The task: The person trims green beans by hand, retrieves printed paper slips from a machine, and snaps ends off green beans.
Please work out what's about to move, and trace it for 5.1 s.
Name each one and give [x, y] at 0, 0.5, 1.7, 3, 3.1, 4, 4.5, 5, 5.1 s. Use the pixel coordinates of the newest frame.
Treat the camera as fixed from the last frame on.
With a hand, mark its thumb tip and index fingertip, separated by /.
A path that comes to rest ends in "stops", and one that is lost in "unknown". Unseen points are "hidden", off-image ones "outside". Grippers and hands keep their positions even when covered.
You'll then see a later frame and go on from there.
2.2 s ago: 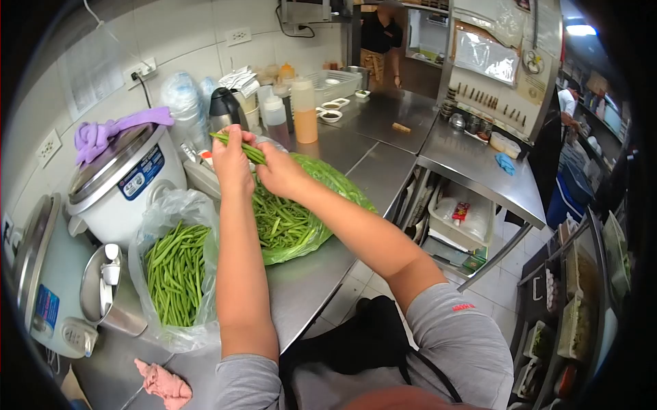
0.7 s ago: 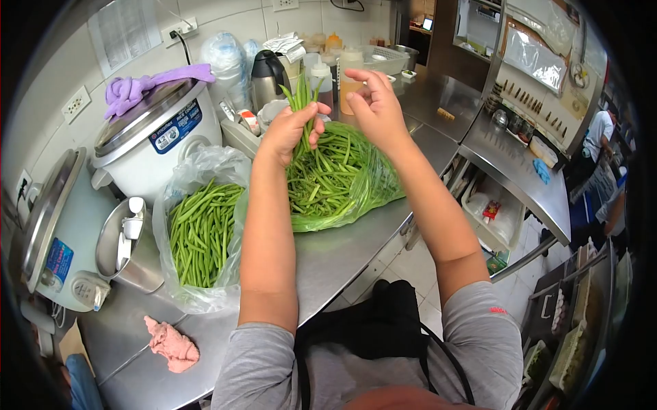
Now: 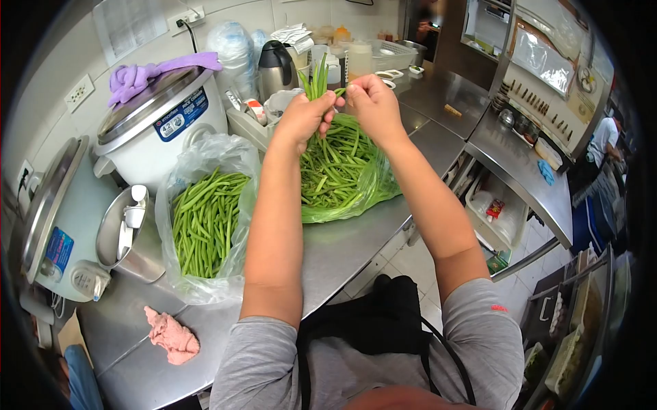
bunch of green beans: [317, 94] [306, 95] [314, 102] [310, 97] [313, 92] [292, 95] [304, 107] [313, 102] [309, 103]
left hand: [334, 93]/[341, 105] [318, 101]/[320, 112] [331, 107]/[327, 118] [321, 100]/[319, 115] [324, 97]/[329, 111] [306, 97]/[309, 111] [318, 114]/[316, 130] [323, 110]/[321, 123] [320, 111]/[318, 124]
right hand: [350, 87]/[351, 91] [344, 99]/[345, 92] [344, 97]/[343, 92] [338, 79]/[339, 81] [341, 72]/[337, 80] [384, 60]/[377, 60] [332, 89]/[334, 83] [345, 71]/[352, 73] [330, 84]/[336, 74]

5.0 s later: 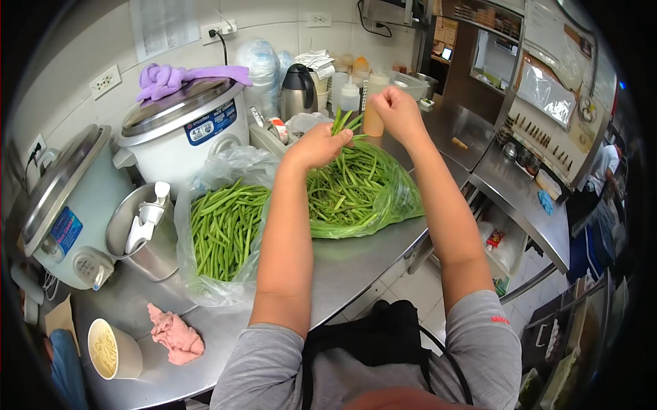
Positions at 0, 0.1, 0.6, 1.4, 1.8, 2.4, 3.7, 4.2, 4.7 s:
bunch of green beans: [342, 127] [338, 127] [336, 130] [338, 132] [326, 122] [333, 124] [330, 117] [318, 115] [315, 117]
left hand: [351, 135]/[347, 146] [347, 136]/[343, 147] [348, 140]/[344, 140] [349, 134]/[343, 131] [340, 122]/[344, 124] [348, 122]/[354, 128] [333, 102]/[341, 104] [319, 100]/[327, 102] [314, 104]/[321, 104]
right hand: [373, 101]/[378, 104] [360, 112]/[364, 104] [348, 130]/[353, 128] [346, 122]/[343, 126] [361, 127]/[356, 122] [360, 112]/[362, 111] [363, 131]/[358, 136] [353, 134]/[352, 141] [354, 134]/[357, 126]

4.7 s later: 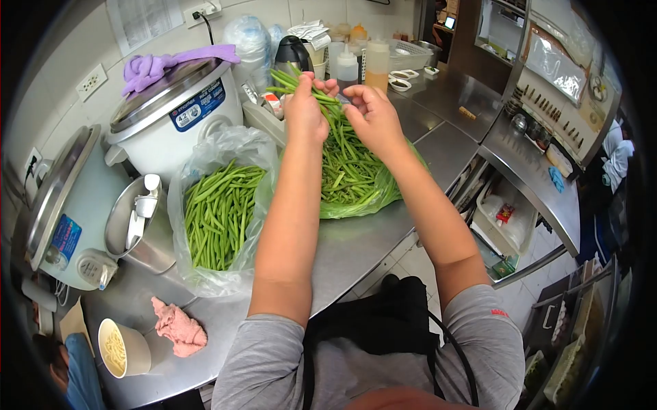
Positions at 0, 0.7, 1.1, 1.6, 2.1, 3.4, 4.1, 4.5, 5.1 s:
bunch of green beans: [305, 89] [305, 89] [304, 91] [301, 97] [311, 100] [305, 98] [305, 94] [196, 149] hidden
left hand: [302, 75]/[311, 75] [306, 74]/[316, 78] [297, 73]/[307, 75] [292, 81]/[299, 85] [305, 79]/[311, 83] [297, 80]/[306, 84] [305, 69]/[313, 78] [217, 123]/[211, 134] [157, 93]/[169, 100]
right hand: [348, 105]/[351, 96] [361, 94]/[359, 101] [344, 111]/[345, 118] [358, 104]/[353, 113] [346, 111]/[340, 117] [342, 115]/[343, 116] [340, 120]/[340, 130] [395, 107]/[397, 114] [418, 142]/[414, 146]

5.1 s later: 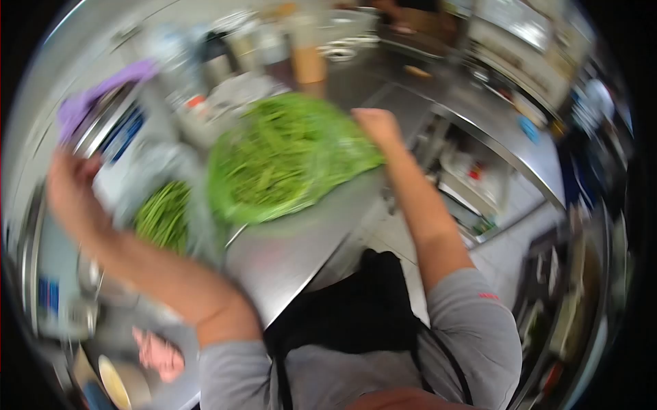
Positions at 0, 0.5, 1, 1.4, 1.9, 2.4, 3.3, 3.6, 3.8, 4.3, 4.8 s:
left hand: [61, 153]/[74, 154] [54, 167]/[61, 187] [37, 197]/[47, 214] [40, 182]/[51, 166] [46, 153]/[56, 134] [207, 239]/[189, 232] [266, 135]/[265, 125] [304, 156]/[319, 126] [307, 158]/[315, 131] [238, 158]/[242, 141] [262, 149]/[284, 116]

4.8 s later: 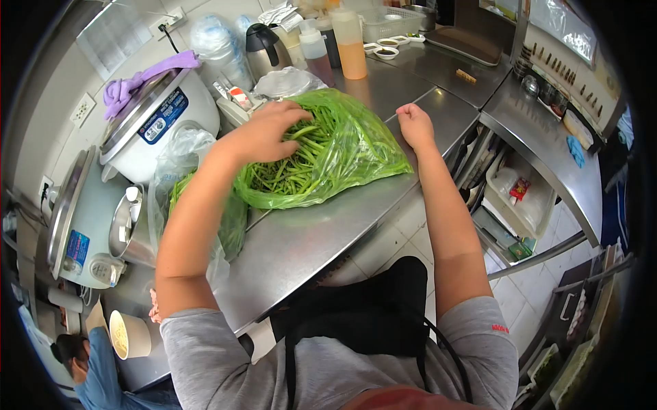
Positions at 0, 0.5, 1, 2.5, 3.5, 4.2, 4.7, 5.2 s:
small handful of green beans: hidden hidden hidden hidden hidden hidden [262, 94] [246, 62]
left hand: [285, 143]/[308, 113] [318, 140]/[329, 119] [276, 124]/[284, 105] [296, 97]/[293, 91] [231, 96]/[228, 71] [270, 99]/[274, 86] [260, 78]/[259, 88] [233, 62]/[241, 57]
right hand: [401, 114]/[400, 113] [402, 113]/[401, 113] [403, 113]/[400, 112] [404, 112]/[401, 111] [191, 183]/[180, 167] [298, 96]/[298, 93] [293, 85]/[306, 85] [288, 40]/[284, 49]

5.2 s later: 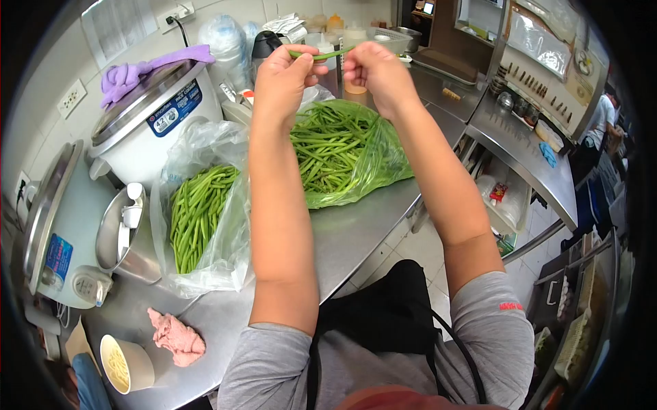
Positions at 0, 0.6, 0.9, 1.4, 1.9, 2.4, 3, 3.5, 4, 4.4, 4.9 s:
small handful of green beans: [316, 56] [302, 79] [327, 82] [305, 70] [329, 61] [322, 80] [339, 71] [292, 74] [281, 67] [319, 85] [327, 82]
left hand: [308, 53]/[313, 50] [317, 81]/[316, 79] [335, 90]/[328, 86] [304, 56]/[312, 59] [335, 54]/[341, 61] [334, 86]/[328, 86] [350, 76]/[348, 86] [284, 54]/[290, 65] [291, 52]/[298, 68] [327, 89]/[319, 95] [339, 77]/[340, 84]
right hand: [359, 46]/[352, 53] [353, 107]/[351, 107] [348, 66]/[353, 63] [341, 85]/[334, 88] [348, 89]/[353, 93] [351, 115]/[353, 110] [365, 64]/[370, 67] [332, 89]/[328, 95] [345, 89]/[343, 90] [345, 135]/[347, 133] [353, 63]/[351, 72]

